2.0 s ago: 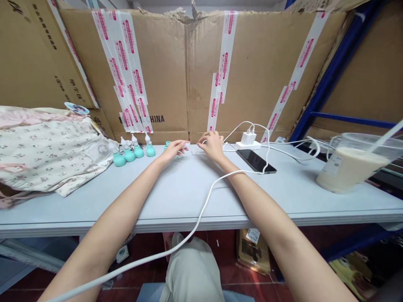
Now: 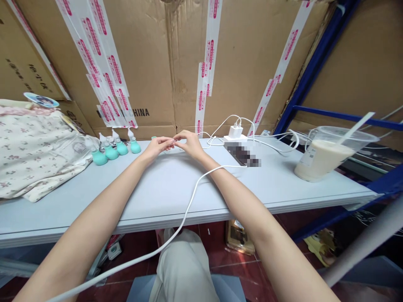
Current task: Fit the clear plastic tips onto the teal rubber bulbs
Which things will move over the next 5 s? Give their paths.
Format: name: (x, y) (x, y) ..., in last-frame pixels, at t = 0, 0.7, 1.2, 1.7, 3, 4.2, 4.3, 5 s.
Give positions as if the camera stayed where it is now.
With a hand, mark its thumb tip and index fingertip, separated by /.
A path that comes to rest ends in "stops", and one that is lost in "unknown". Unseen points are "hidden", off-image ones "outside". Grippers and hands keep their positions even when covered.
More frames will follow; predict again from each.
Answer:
black smartphone: (242, 154) (250, 156) (240, 159) (246, 181) (255, 187) (253, 184) stops
clear plastic collar: (171, 142) (167, 135) (168, 133) (171, 138) (173, 141) stops
left hand: (175, 141)/(176, 143) (167, 133)/(170, 132) (167, 133)/(170, 132) (172, 136)/(173, 135) (173, 138)/(174, 139) stops
right hand: (172, 141)/(172, 141) (218, 139)/(224, 135) (239, 170)/(250, 151) (242, 192)/(252, 167) (264, 169)/(248, 176) (261, 173)/(247, 185) stops

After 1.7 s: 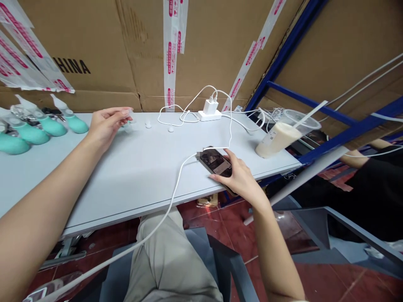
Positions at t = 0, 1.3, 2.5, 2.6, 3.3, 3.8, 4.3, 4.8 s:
black smartphone: (216, 163) (223, 169) (222, 167) (222, 167) (222, 168) (221, 168) (221, 168) (209, 156)
right hand: (212, 174)/(222, 150) (233, 153)/(218, 158) (230, 158)/(216, 168) (230, 158)/(216, 168) (228, 159)/(216, 168) (228, 159)/(216, 167) (222, 174)/(229, 149) (208, 165)/(220, 152)

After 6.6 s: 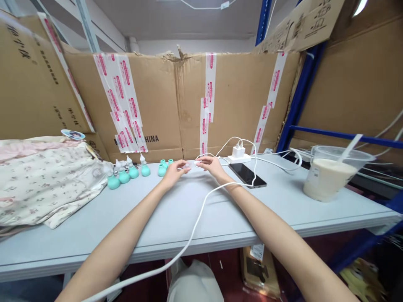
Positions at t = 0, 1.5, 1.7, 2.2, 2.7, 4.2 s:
teal rubber bulb: (162, 171) (162, 171) (162, 171) (162, 171) (162, 171) (183, 169)
clear plastic collar: (186, 165) (194, 169) (194, 169) (196, 171) (192, 167) (198, 163)
left hand: (191, 168)/(190, 165) (196, 171)/(196, 171) (196, 172)/(196, 171) (196, 175)/(198, 173) (196, 171)/(193, 157) (184, 166)/(179, 159)
right hand: (195, 163)/(195, 161) (194, 169)/(201, 170) (195, 170)/(201, 171) (197, 173)/(201, 173) (196, 165)/(197, 163) (199, 162)/(200, 159)

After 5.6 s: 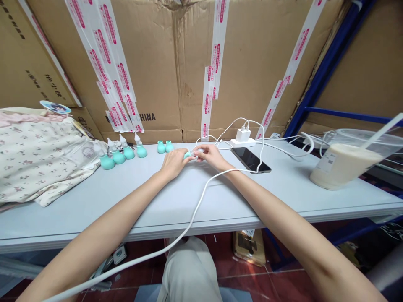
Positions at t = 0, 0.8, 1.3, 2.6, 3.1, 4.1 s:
teal rubber bulb: (187, 156) (187, 151) (194, 150) (200, 153) (199, 153) (136, 158)
clear plastic collar: (193, 155) (195, 145) (191, 143) (192, 152) (191, 152) (132, 149)
translucent nozzle tip: (198, 153) (201, 141) (188, 136) (187, 150) (186, 150) (131, 143)
right hand: (192, 154)/(193, 153) (193, 147)/(194, 135) (189, 155)/(187, 152) (192, 154)/(191, 152) (192, 153)/(191, 151) (132, 151)/(137, 150)

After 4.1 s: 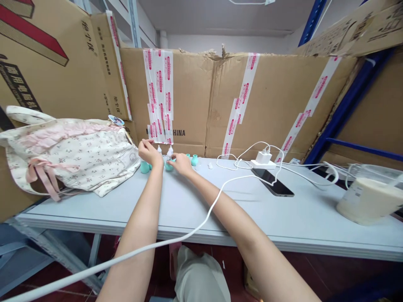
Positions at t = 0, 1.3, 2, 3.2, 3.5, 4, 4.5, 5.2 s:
left hand: (142, 140)/(153, 142) (169, 140)/(175, 146) (203, 158)/(202, 157) (202, 155)/(201, 150) (201, 154)/(203, 155) (200, 154)/(202, 155) (203, 152)/(203, 156) (202, 150)/(203, 155)
right hand: (167, 160)/(170, 159) (198, 162)/(198, 157) (203, 152)/(203, 157) (210, 150)/(209, 151) (203, 153)/(202, 153) stops

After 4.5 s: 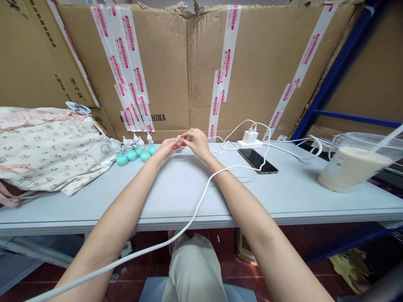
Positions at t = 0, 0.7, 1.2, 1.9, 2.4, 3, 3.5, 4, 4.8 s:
translucent nozzle tip: (196, 149) (196, 149) (196, 149) (196, 149) (194, 150) (187, 136) (186, 138) (188, 143) (190, 140)
left hand: (182, 136)/(184, 141) (180, 134)/(183, 139) (180, 133)/(184, 138) (177, 131)/(182, 136) (179, 132)/(183, 137) (185, 141)/(179, 142) (185, 140)/(184, 141) (187, 144)/(186, 147) (188, 144)/(183, 138)
right hand: (182, 138)/(181, 138) (183, 135)/(183, 138) (192, 135)/(190, 138) (195, 141)/(194, 143) (196, 153)/(193, 151) (187, 134)/(187, 135) (184, 135)/(187, 138) (183, 141)/(189, 142) (193, 126)/(185, 139)

